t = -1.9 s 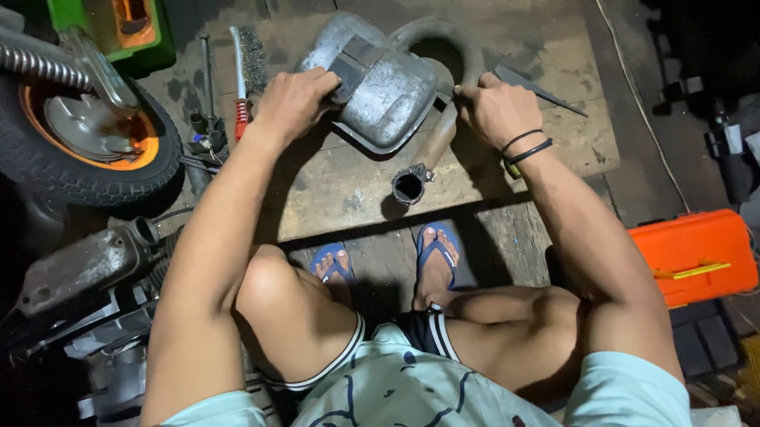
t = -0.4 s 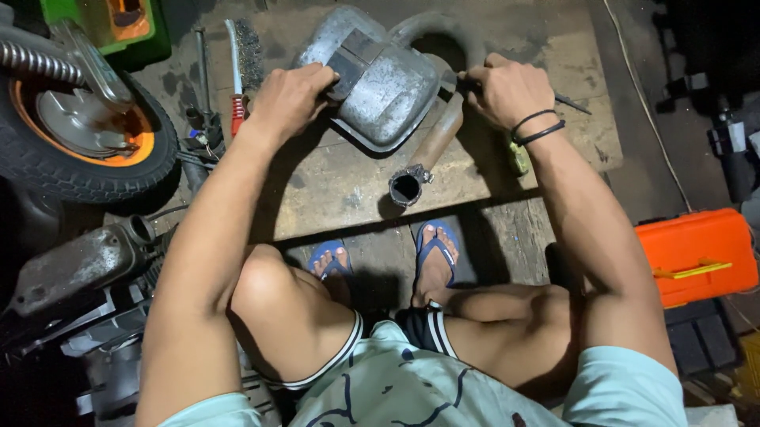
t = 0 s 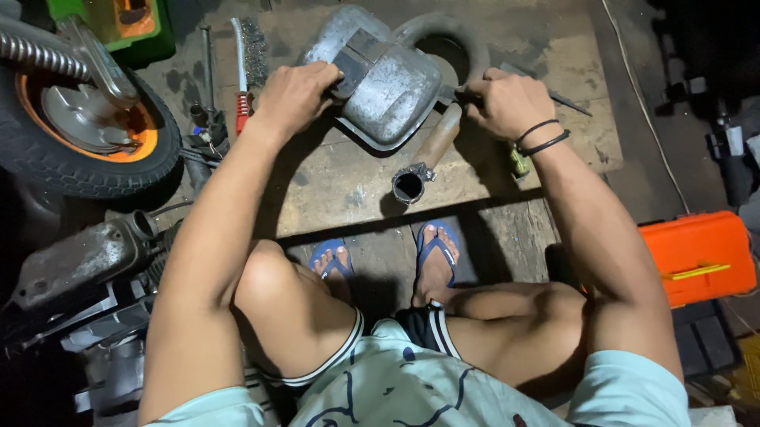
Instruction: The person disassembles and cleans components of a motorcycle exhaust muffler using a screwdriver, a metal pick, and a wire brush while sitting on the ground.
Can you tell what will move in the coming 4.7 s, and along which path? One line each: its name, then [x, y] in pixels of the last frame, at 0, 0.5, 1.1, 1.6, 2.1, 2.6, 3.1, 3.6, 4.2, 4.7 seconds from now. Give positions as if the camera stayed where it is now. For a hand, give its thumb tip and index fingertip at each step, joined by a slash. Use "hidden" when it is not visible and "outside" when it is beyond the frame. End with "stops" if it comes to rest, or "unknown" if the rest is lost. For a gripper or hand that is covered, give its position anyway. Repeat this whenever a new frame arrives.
metal exhaust muffler with curved pipe: [386, 83] [389, 86] [399, 80] stops
long flat metal file with pointed tang: [468, 96] [467, 132] [468, 137] [476, 124] [470, 174] stops
short metal pick: hidden hidden [516, 121] [519, 122] [522, 123] [525, 123] [435, 131] [434, 129] [434, 127] [448, 115]
left hand: [339, 88]/[327, 85] [350, 109]/[329, 85] [374, 81]/[346, 54] [375, 74]/[355, 31] [375, 77]/[346, 43] [373, 85]/[341, 51] [375, 84]/[344, 50] [371, 82]/[345, 49] [374, 86]/[342, 54] [371, 88]/[341, 55]
right hand: [466, 107]/[469, 91] [470, 121]/[485, 119] [471, 139]/[484, 148] [501, 122]/[503, 121] [492, 135]/[498, 125] [531, 120]/[536, 120] [439, 133]/[442, 130] [462, 133]/[453, 125] [440, 123]/[462, 130] [475, 116]/[469, 113]

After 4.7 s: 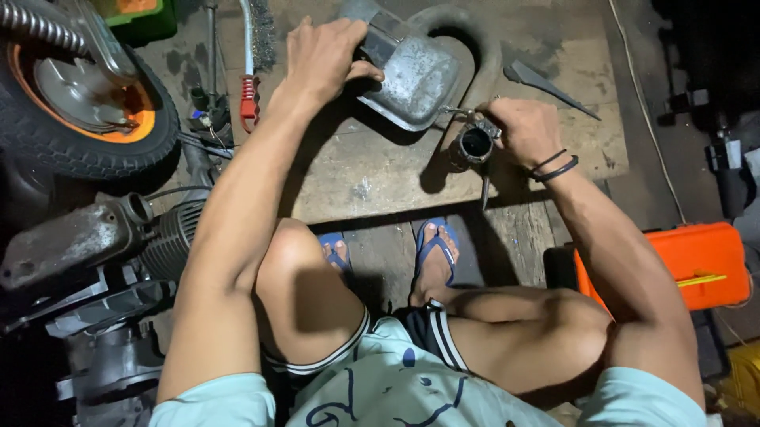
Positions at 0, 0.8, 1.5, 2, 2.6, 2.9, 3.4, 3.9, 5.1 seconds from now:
metal exhaust muffler with curved pipe: [411, 75] [411, 76] [412, 72] [433, 73] [450, 67] [449, 64] [451, 67] [435, 47] [426, 40]
short metal pick: [461, 111] [463, 114] [480, 98] [634, 31] [513, 94] [524, 83] [525, 87] [549, 121] [546, 130]
left hand: [384, 78]/[356, 43] [384, 81]/[357, 46] [384, 80]/[357, 48] [423, 63]/[379, 43] [445, 47]/[395, 40] [445, 43]/[391, 38] [444, 47]/[396, 41] [415, 14]/[378, 23] outside
right hand: [488, 114]/[482, 110] [477, 116]/[486, 112] [489, 93]/[495, 96] [638, 48]/[645, 43] [516, 100]/[524, 92] [552, 92]/[548, 104] [547, 99]/[549, 119] [558, 123]/[564, 122] [560, 134]/[561, 131]

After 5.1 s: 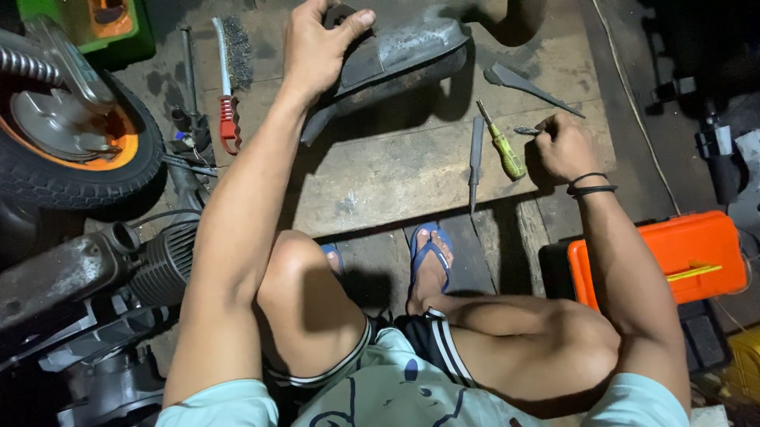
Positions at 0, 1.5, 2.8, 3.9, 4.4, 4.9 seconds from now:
metal exhaust muffler with curved pipe: [398, 53] [400, 57] [417, 81] [381, 42] [357, 39] [348, 42]
short metal pick: [530, 130] [564, 73] [534, 116] [483, 17] [480, 2] [469, 13]
left hand: [371, 15]/[361, 9] [379, 23]/[350, 42] [377, 79]/[368, 67] [357, 122]/[334, 109] unknown
right hand: [544, 134]/[545, 130] [546, 87]/[559, 87] [512, 92]/[551, 68] outside outside outside

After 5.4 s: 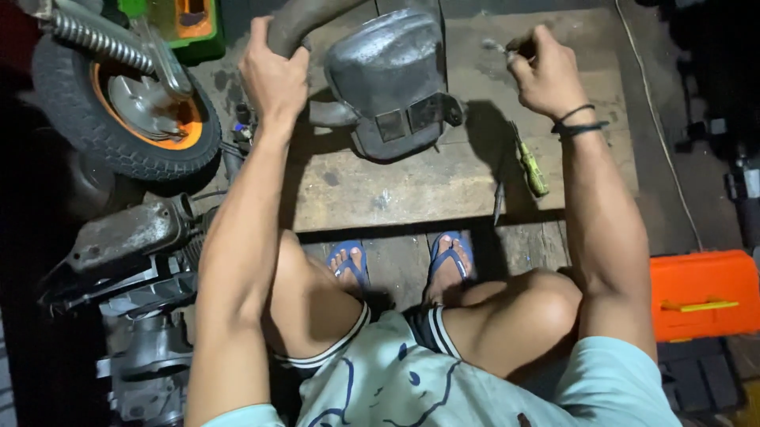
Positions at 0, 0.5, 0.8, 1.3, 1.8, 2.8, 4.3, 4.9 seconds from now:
long flat metal file with pointed tang: [499, 187] [499, 187] [499, 187] [499, 187] [499, 187] [499, 187] [501, 154] [540, 111]
short metal pick: [501, 49] [433, 102] [424, 97] [446, 85] [448, 81] [454, 73] [532, 117] hidden
left hand: [298, 49]/[278, 27] [295, 52]/[277, 33] [296, 54]/[276, 29] [295, 51]/[275, 29] [298, 47]/[276, 26] [297, 47]/[276, 29] [302, 42]/[284, 16] [300, 39]/[282, 2]
right hand: [513, 59]/[510, 52] [433, 105]/[454, 99] [418, 101]/[441, 102] [426, 89]/[454, 87] [422, 84]/[446, 97] [451, 65]/[463, 73] [498, 153]/[503, 148] [538, 91]/[540, 79]

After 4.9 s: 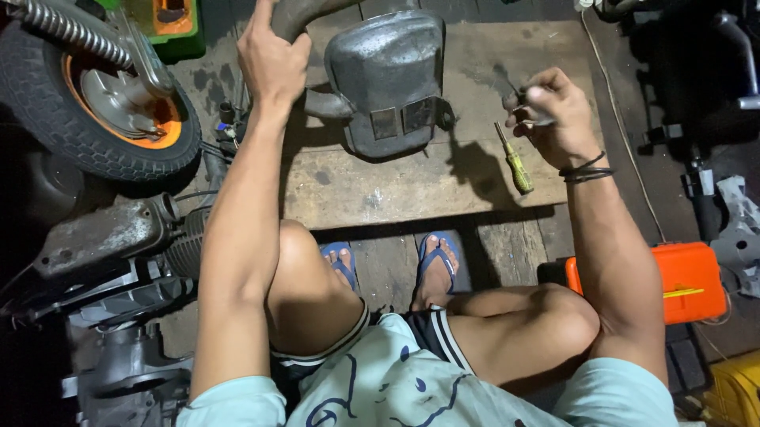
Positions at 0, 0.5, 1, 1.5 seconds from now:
long flat metal file with pointed tang: [532, 109] [561, 97] [545, 101] [552, 69]
left hand: [298, 34]/outside [296, 33]/[283, 1] [295, 32]/outside [307, 28]/[295, 4]
right hand: [531, 90]/[532, 79] [521, 81]/[525, 72] [502, 80]/[506, 67] [505, 85]/[501, 87]

